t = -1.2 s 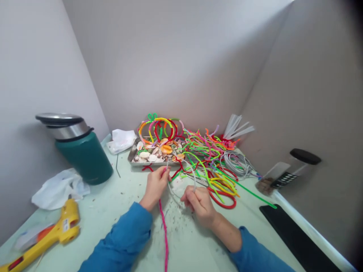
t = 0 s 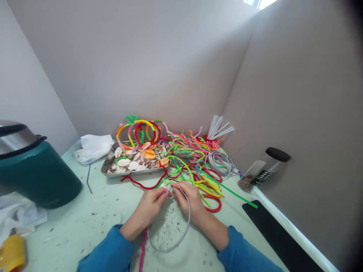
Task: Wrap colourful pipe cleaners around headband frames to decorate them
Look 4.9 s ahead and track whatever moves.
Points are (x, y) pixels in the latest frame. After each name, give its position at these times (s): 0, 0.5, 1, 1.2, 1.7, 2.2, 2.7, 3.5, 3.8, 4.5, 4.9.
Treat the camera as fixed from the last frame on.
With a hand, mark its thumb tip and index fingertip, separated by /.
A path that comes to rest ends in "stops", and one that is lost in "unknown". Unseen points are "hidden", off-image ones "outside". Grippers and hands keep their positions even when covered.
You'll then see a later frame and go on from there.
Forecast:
grey headband frame: (169, 250) (165, 257) (163, 256) (165, 264) (162, 254) (125, 233) (104, 223) (169, 256) (170, 262) (171, 234) (170, 258)
pink pipe cleaner: (144, 242) (141, 246) (140, 246) (140, 246) (141, 242) (151, 235) (162, 232) (202, 226) (204, 232) (201, 228) (201, 232)
left hand: (169, 192)/(170, 201) (170, 194)/(163, 206) (170, 194)/(165, 204) (171, 196)/(163, 206) (169, 189)/(168, 199) (166, 184)/(169, 187) (163, 185)/(167, 188) (170, 192)/(172, 199) (176, 196)/(173, 205) (166, 185)/(169, 193) (173, 193)/(175, 202)
right hand: (175, 189)/(170, 189) (173, 194)/(168, 196) (173, 192)/(169, 192) (173, 193)/(171, 197) (174, 189)/(171, 190) (155, 207)/(154, 201) (158, 204)/(157, 204) (179, 185)/(175, 188) (173, 191)/(173, 194) (180, 179)/(181, 186) (172, 186)/(174, 193)

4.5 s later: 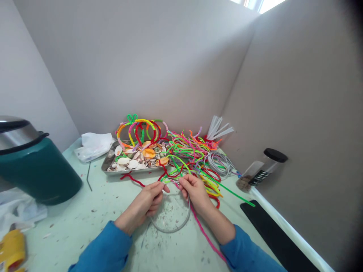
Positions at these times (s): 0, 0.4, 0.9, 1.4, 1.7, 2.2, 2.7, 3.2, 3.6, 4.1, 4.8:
grey headband frame: (170, 231) (169, 254) (167, 251) (164, 253) (163, 253) (163, 255) (161, 254) (162, 258) (162, 258) (163, 257) (164, 255)
pink pipe cleaner: (200, 225) (200, 230) (201, 232) (202, 235) (202, 233) (201, 231) (200, 227) (199, 226) (196, 226) (197, 226) (199, 227)
left hand: (166, 183)/(168, 191) (172, 191)/(174, 200) (167, 191)/(172, 195) (167, 190)/(167, 197) (169, 190)/(168, 199) (168, 192)/(168, 197) (167, 190)/(167, 196) (169, 190)/(172, 195) (170, 189)/(171, 195) (170, 189)/(169, 189) (170, 189)/(171, 188)
right hand: (179, 178)/(181, 184) (172, 184)/(173, 192) (174, 188)/(171, 189) (172, 190)/(169, 185) (174, 190)/(168, 189) (175, 190)/(170, 192) (179, 186)/(180, 187) (177, 187)/(173, 184) (175, 186)/(174, 187) (173, 188)/(172, 189) (173, 189)/(173, 190)

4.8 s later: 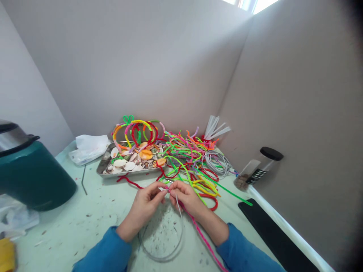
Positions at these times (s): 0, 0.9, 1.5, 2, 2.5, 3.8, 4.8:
pink pipe cleaner: (197, 228) (195, 232) (196, 232) (196, 232) (195, 231) (198, 230) (208, 229)

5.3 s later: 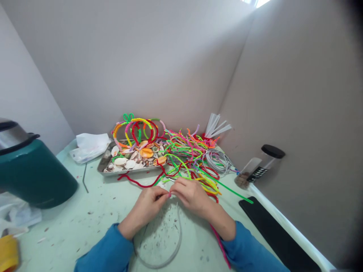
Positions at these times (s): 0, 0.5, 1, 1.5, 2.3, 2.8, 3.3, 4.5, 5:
grey headband frame: (158, 267) (158, 264) (158, 267) (160, 267) (161, 262) (162, 263) (162, 264) (166, 264) (167, 261)
pink pipe cleaner: (212, 229) (211, 230) (208, 227) (207, 225) (200, 227) (201, 227) (200, 228) stops
left hand: (170, 194)/(171, 202) (170, 196)/(173, 197) (171, 195)/(171, 203) (172, 195)/(173, 190) (170, 192)/(170, 192) stops

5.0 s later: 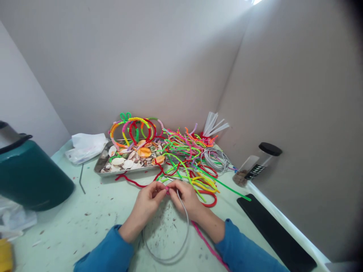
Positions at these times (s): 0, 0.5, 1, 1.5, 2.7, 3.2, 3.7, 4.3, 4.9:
grey headband frame: (166, 261) (164, 259) (163, 260) (162, 261) (161, 253) (156, 266) (159, 269) (159, 271) (161, 266)
pink pipe cleaner: (197, 229) (196, 228) (196, 228) (195, 229) (194, 225) (202, 221) stops
left hand: (168, 190)/(167, 191) (168, 189)/(167, 191) (168, 190)/(168, 192) (168, 189)/(167, 192) (163, 184)/(161, 189) (167, 193)/(166, 202) (170, 199)/(171, 201) (170, 193)/(168, 203) (169, 191)/(169, 193)
right hand: (170, 191)/(166, 191) (171, 189)/(167, 190) (170, 190)/(168, 192) (170, 190)/(167, 192) (168, 192)/(169, 194) (171, 191)/(169, 195) (172, 187)/(171, 191) (171, 186)/(169, 190) (170, 191)/(171, 198)

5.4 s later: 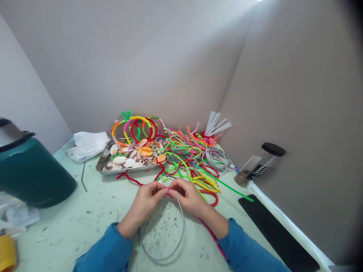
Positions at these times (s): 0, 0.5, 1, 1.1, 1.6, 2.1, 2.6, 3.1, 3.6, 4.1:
grey headband frame: (161, 260) (164, 261) (163, 260) (161, 257) (159, 252) (159, 252) (159, 249) (159, 252) (158, 252) (158, 257)
pink pipe cleaner: (204, 224) (204, 225) (204, 225) (203, 223) (201, 223) (200, 221) (201, 220) (194, 223) (191, 227) (182, 228)
right hand: (170, 192)/(170, 193) (171, 191)/(169, 192) (169, 192)/(168, 191) (168, 192)/(167, 190) (169, 195)/(171, 199) (168, 197)/(171, 201) (170, 191)/(170, 197) (170, 194)/(165, 198) (169, 193)/(163, 192) (168, 191)/(170, 188)

